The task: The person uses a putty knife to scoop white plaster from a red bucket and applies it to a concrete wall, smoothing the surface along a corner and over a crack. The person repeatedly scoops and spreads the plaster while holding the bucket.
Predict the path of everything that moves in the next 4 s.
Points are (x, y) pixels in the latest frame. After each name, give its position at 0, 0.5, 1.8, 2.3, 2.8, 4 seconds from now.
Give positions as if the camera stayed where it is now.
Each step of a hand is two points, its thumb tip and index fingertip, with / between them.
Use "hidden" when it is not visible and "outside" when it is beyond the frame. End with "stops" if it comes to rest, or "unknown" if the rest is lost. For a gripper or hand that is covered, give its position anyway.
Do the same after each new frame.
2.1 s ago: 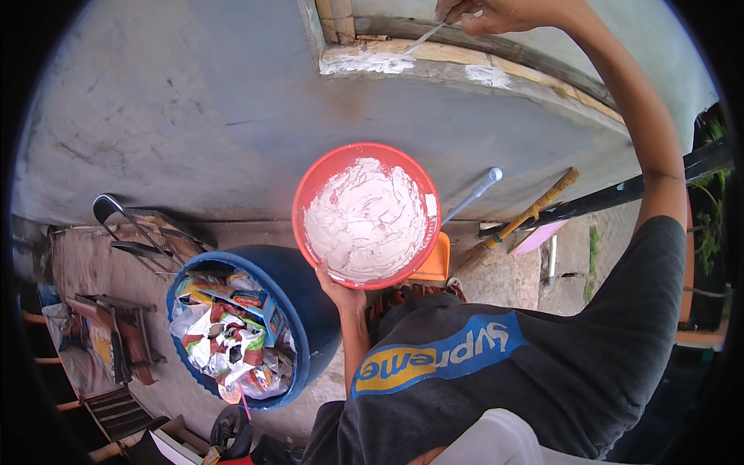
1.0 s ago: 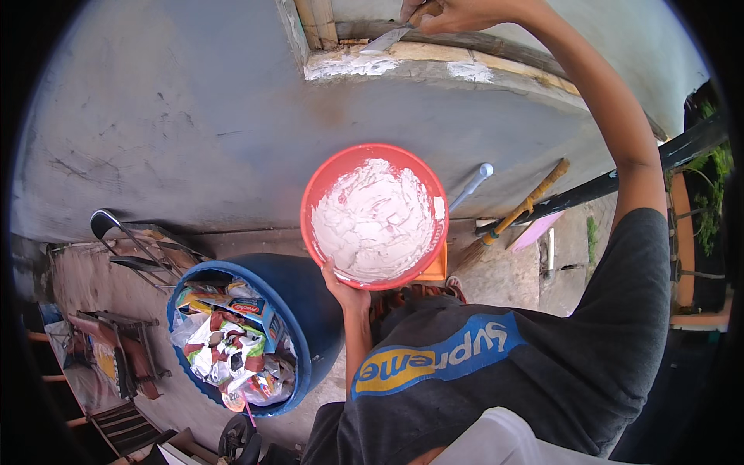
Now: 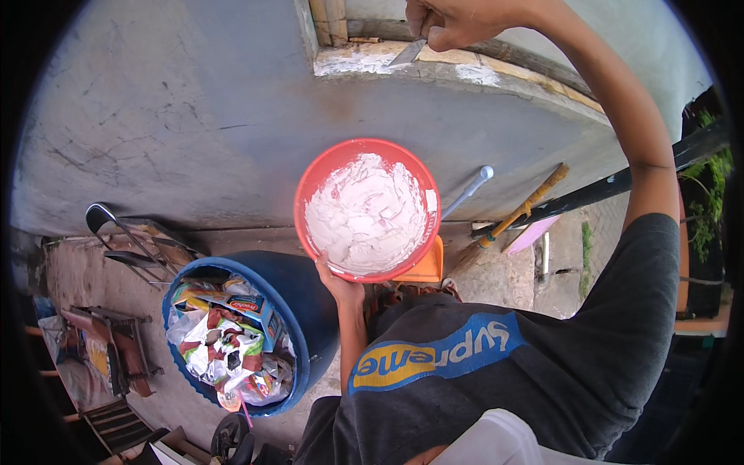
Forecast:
red plastic bucket of white plaster: (367, 210) (368, 212) (353, 214) (354, 233) (399, 323) outside
metal putty knife with wooden handle: (417, 45) (396, 58) (365, 53) (402, 203) (445, 302) (298, 464)
left hand: (321, 252)/(328, 232) (322, 252)/(330, 233) (312, 259)/(316, 239) (323, 277)/(327, 259) (390, 369)/(385, 345) outside
right hand: (448, 33)/(454, 24) (424, 46)/(427, 32) (384, 34)/(391, 19) (432, 188)/(414, 188) (460, 302)/(453, 297) outside/(302, 459)

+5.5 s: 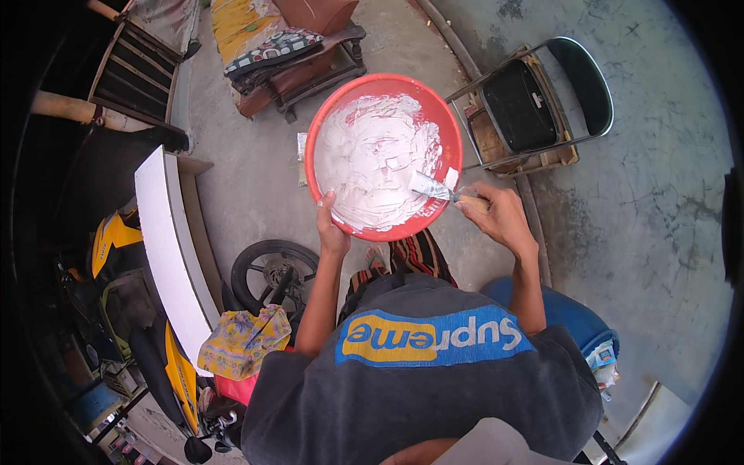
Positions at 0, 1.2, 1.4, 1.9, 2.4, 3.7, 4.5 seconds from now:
red plastic bucket of white plaster: (384, 157) outside outside outside outside outside outside
metal putty knife with wooden handle: (449, 194) outside outside outside outside hidden hidden
left hand: (329, 191)/(338, 174) outside outside outside outside outside outside
right hand: (464, 204)/(471, 194) outside outside outside outside unknown

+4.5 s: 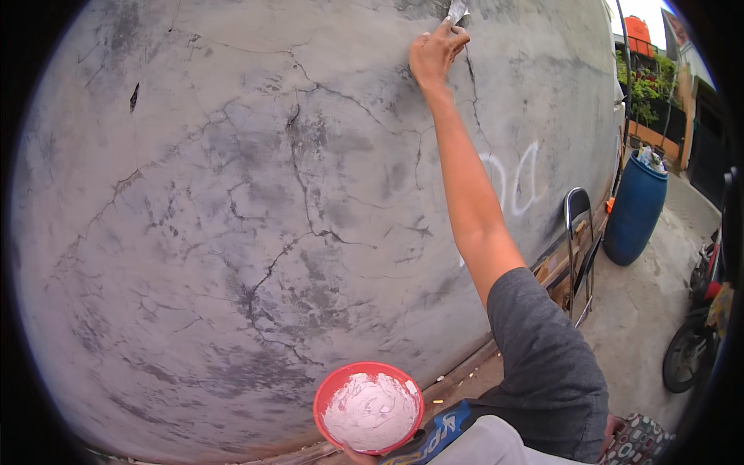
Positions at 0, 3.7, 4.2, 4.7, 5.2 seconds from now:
red plastic bucket of white plaster: (369, 408) hidden hidden hidden (417, 368)
metal putty knife with wooden handle: (452, 21) outside outside (473, 2) (464, 11)
right hand: (423, 36)/(449, 21) (501, 7)/outside (511, 3)/outside outside/(496, 4) (477, 20)/(484, 20)

